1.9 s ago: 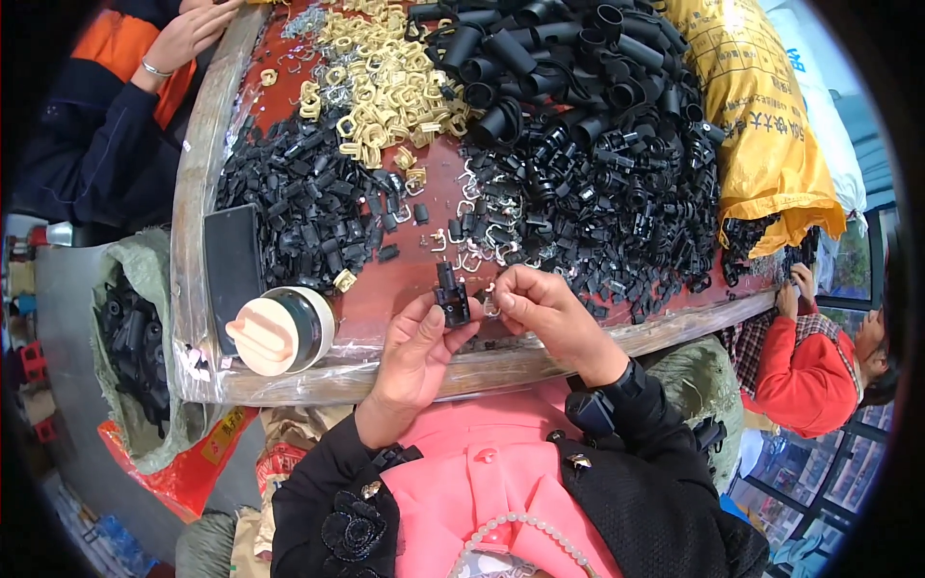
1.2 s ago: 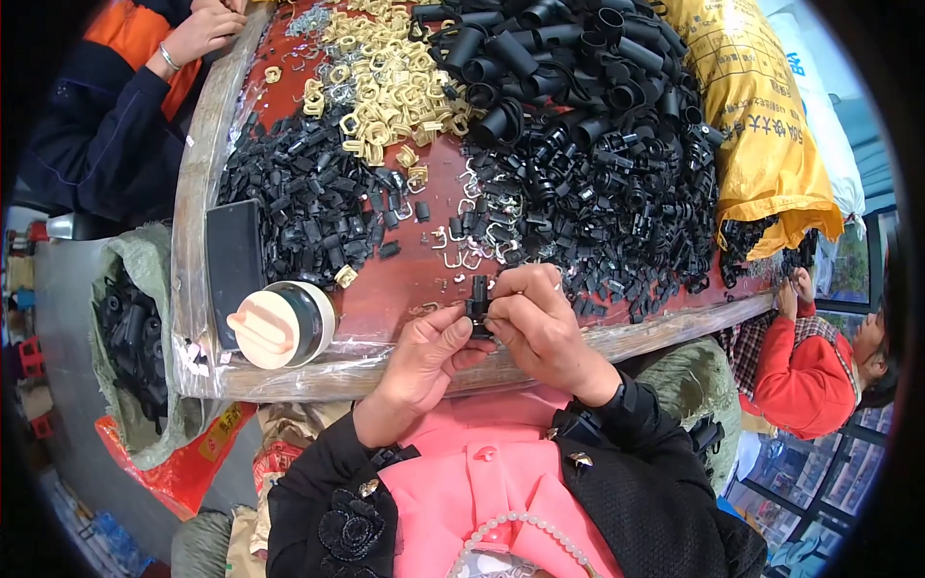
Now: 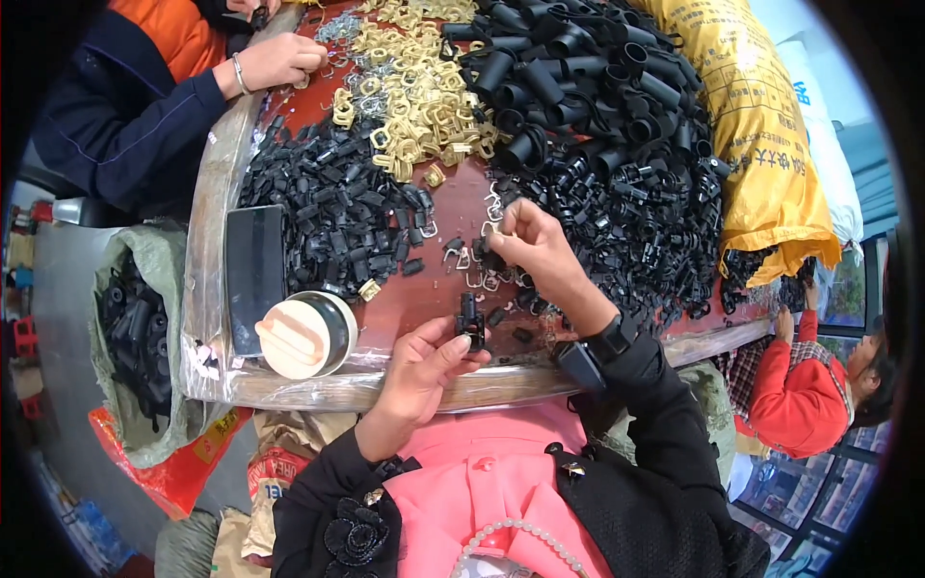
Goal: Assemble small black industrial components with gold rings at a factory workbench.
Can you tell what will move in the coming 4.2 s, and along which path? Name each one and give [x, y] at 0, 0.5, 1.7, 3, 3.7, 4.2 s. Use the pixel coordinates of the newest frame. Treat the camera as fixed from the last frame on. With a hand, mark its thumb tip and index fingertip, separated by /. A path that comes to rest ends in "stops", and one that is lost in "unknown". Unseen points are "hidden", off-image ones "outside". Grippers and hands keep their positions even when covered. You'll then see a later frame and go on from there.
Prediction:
black plastic core piece: [470, 322] [498, 314] [468, 321] [497, 318] [571, 302] [589, 304]
gold ring: [482, 246] [520, 308] [470, 335] [497, 334] [532, 319] [548, 323]
black plastic tube: hidden hidden hidden hidden [774, 177] [748, 158]
metal wire clip: [488, 230] [515, 284] hidden hidden hidden hidden
left hand: [465, 341]/[478, 323] [494, 334]/[502, 314] [459, 336]/[470, 326] [494, 340]/[501, 326] [563, 313]/[568, 307] [583, 307]/[581, 299]
right hand: [499, 229]/[503, 233] [539, 287]/[531, 296] [523, 333]/[521, 324] [520, 331]/[519, 328] [679, 251]/[683, 250] [732, 159]/[737, 157]

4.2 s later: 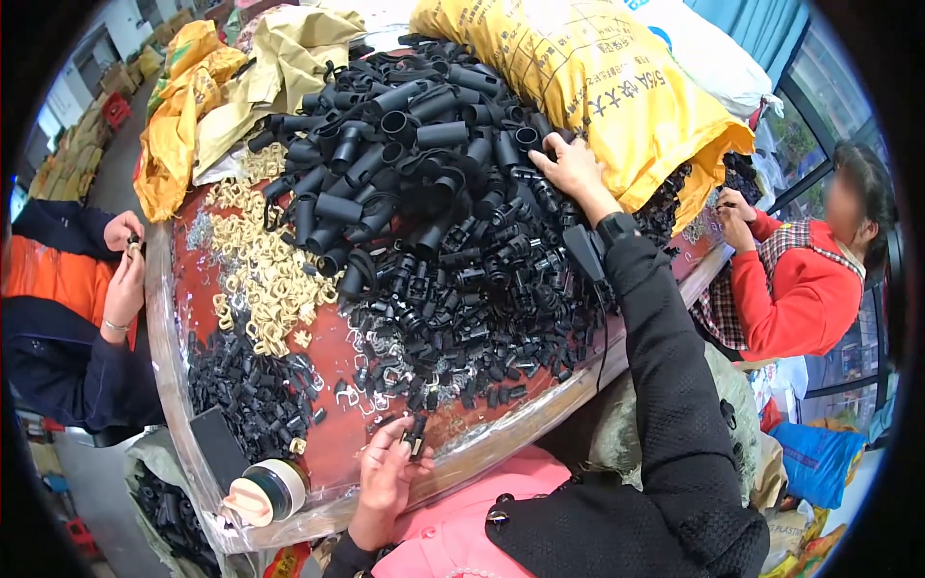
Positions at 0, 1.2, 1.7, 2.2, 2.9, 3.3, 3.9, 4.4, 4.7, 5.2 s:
black plastic core piece: [415, 433] [383, 479] [394, 469] hidden hidden hidden hidden hidden hidden [360, 489]
black plastic core piece: hidden hidden hidden hidden hidden hidden hidden [576, 313] [515, 373] hidden
gold ring: [413, 447] [377, 481] [392, 468] hidden hidden hidden hidden hidden hidden hidden
black plastic tube: [556, 142] [390, 479] [396, 474] [399, 463] [408, 477] [438, 495] [715, 440] hidden hidden hidden
left hand: [402, 443]/[411, 429] [372, 486]/[376, 468] [394, 474]/[394, 449] [396, 462]/[361, 414] [398, 476]/[398, 436] [424, 482]/[438, 445] [553, 368]/[555, 335] [563, 345]/[566, 337] [529, 374]/[520, 365] [367, 499]/[362, 478]
right hand: [544, 154]/[552, 145] [436, 459]/[409, 445] [436, 464]/[413, 445] [431, 488]/[405, 429] [424, 503]/[386, 435] [447, 495]/[421, 455] [706, 444]/[719, 426] [720, 447]/[735, 419] [676, 459]/[687, 425] [453, 470]/[440, 459]

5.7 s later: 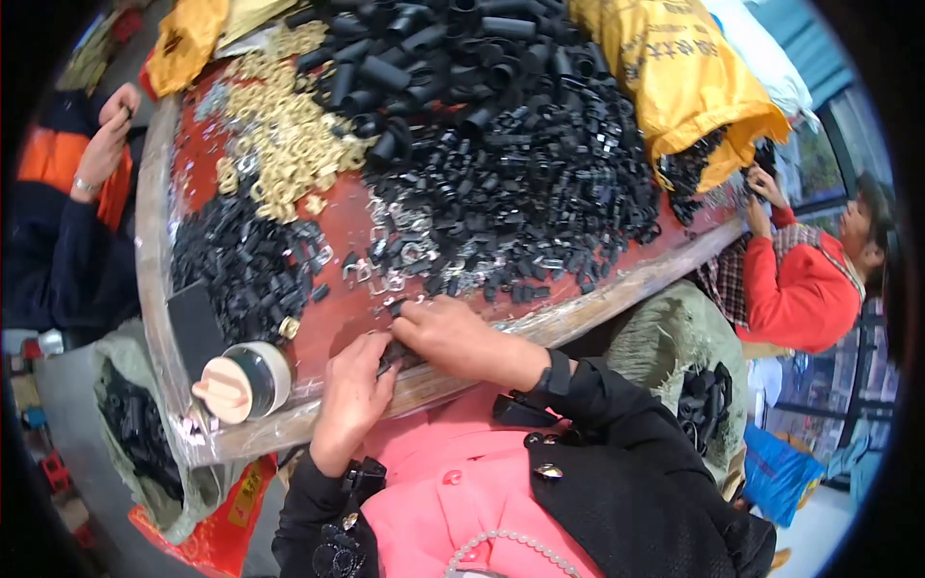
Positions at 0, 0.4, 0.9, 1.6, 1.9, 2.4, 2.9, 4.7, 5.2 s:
black plastic core piece: [390, 355] [425, 314] [437, 299] [452, 295] [466, 304] [470, 293] [451, 292] [435, 321] [429, 318]
left hand: [394, 359]/[391, 340] [436, 316]/[431, 302] [452, 296]/[447, 294] [470, 295]/[465, 293] [482, 304]/[477, 305] [480, 284]/[478, 288] [469, 291]/[464, 300] [424, 326]/[435, 316] [420, 327]/[432, 313]
right hand: [419, 338]/[410, 330] [448, 307]/[454, 297] [467, 287]/[465, 288] [483, 285]/[483, 294] [509, 300]/[505, 303] [512, 289]/[517, 281] [489, 287]/[487, 298] [443, 336]/[443, 331] [436, 331]/[438, 325]

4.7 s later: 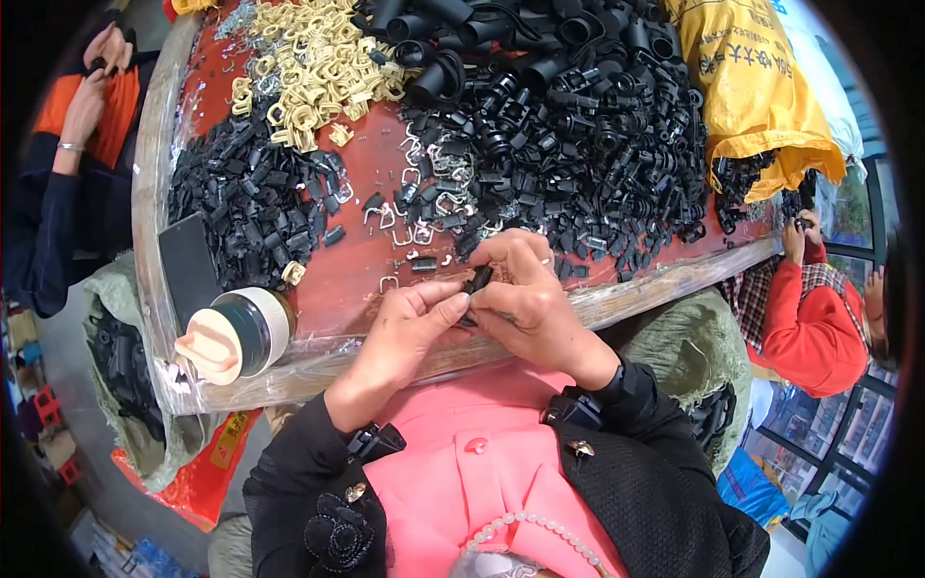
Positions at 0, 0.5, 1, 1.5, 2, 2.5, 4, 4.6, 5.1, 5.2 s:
black plastic core piece: [476, 289] [469, 284] [440, 270] [429, 272] [426, 269] [410, 264] [356, 355] [339, 362] [327, 366] [332, 360]
metal wire clip: hidden hidden [478, 230] [494, 227] [470, 257] [448, 264] hidden hidden hidden hidden
left hand: [463, 295]/[474, 281] [457, 295]/[470, 277] [423, 281]/[444, 266] [412, 283]/[434, 269] [406, 281]/[429, 262] [387, 292]/[416, 262] [350, 366]/[373, 345] [321, 390]/[348, 360] [316, 389]/[334, 356] [320, 388]/[336, 355]
right hand: [483, 310]/[486, 304] [474, 302]/[479, 296] [495, 250]/[493, 239] [503, 225]/[508, 221] [487, 242]/[485, 255] [456, 268]/[454, 276] [388, 404]/[375, 403] [330, 328]/[328, 300] [292, 207]/[275, 178] [274, 212]/[259, 187]

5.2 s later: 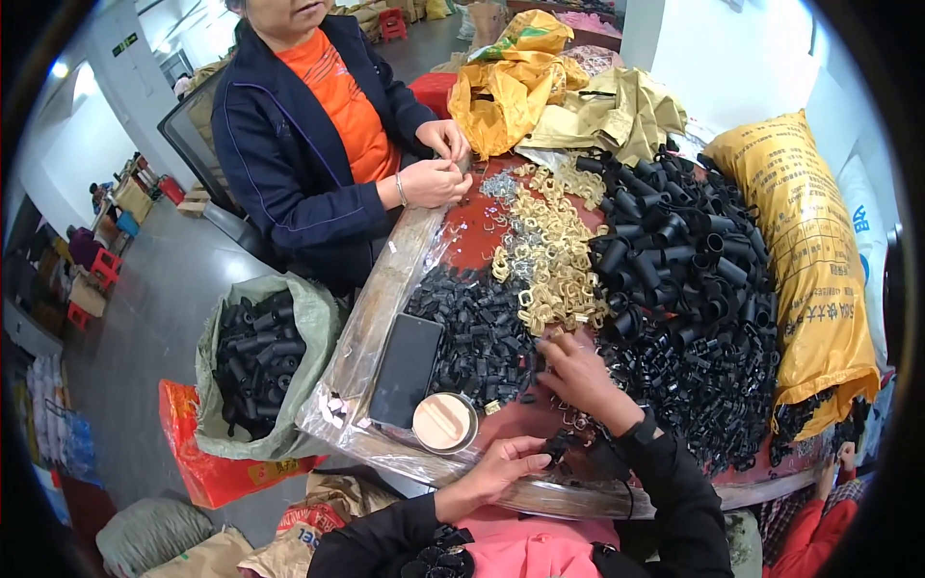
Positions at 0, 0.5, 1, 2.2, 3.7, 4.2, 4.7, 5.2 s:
black plastic core piece: [555, 449] [551, 443] [524, 440] [555, 452] [548, 437] [559, 436] [564, 444] [561, 455]
left hand: [543, 459]/[554, 449] [542, 451]/[546, 441] [516, 451]/[523, 441] [538, 463]/[551, 449] [533, 446]/[548, 431] [551, 445]/[560, 435] [555, 457]/[565, 443] [546, 469]/[561, 457]
right hand: [549, 372]/[551, 357] [553, 389]/[554, 383] [533, 396]/[532, 379] [564, 449]/[559, 446] [558, 451]/[561, 433] [592, 436]/[587, 426] [591, 447]/[585, 429] [584, 461]/[573, 447]

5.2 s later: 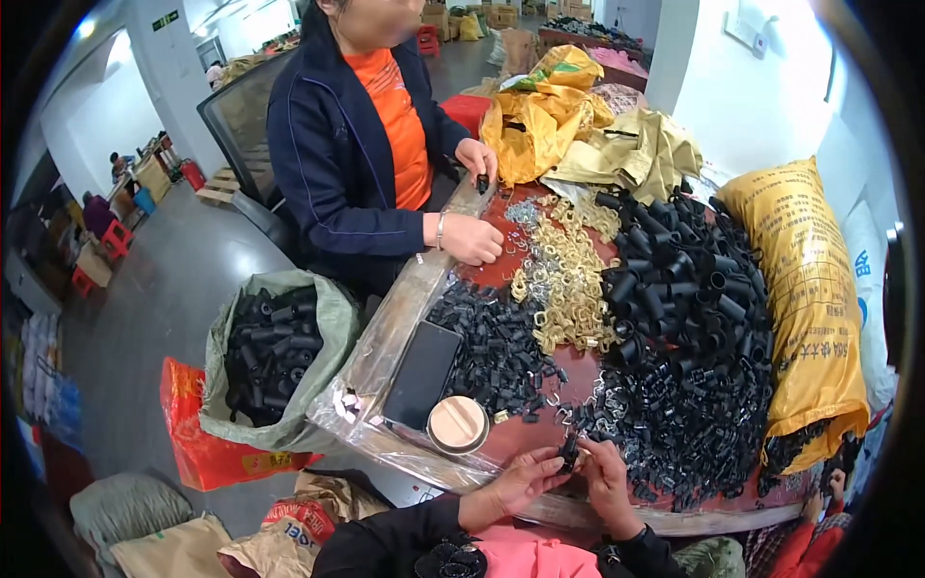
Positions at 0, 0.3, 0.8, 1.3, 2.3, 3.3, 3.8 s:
black plastic core piece: [569, 451] [565, 453] [564, 441] [568, 440] [572, 434] [581, 433] [591, 430]
gold ring: hidden hidden hidden [598, 440] [572, 441] [579, 441] [589, 440]
small black plastic cap: hidden hidden hidden hidden hidden [643, 417] [602, 435]
left hand: [555, 462]/[569, 453] [551, 460]/[566, 451] [551, 450]/[564, 440] [560, 446]/[570, 441] [562, 439]/[570, 439] [576, 440]/[583, 439] [586, 438]/[591, 433]
right hand: [589, 459]/[581, 444] [583, 455]/[576, 444] [579, 446]/[574, 432] [604, 438]/[600, 441] [579, 437]/[579, 442] [648, 418]/[644, 410] [606, 439]/[601, 426]

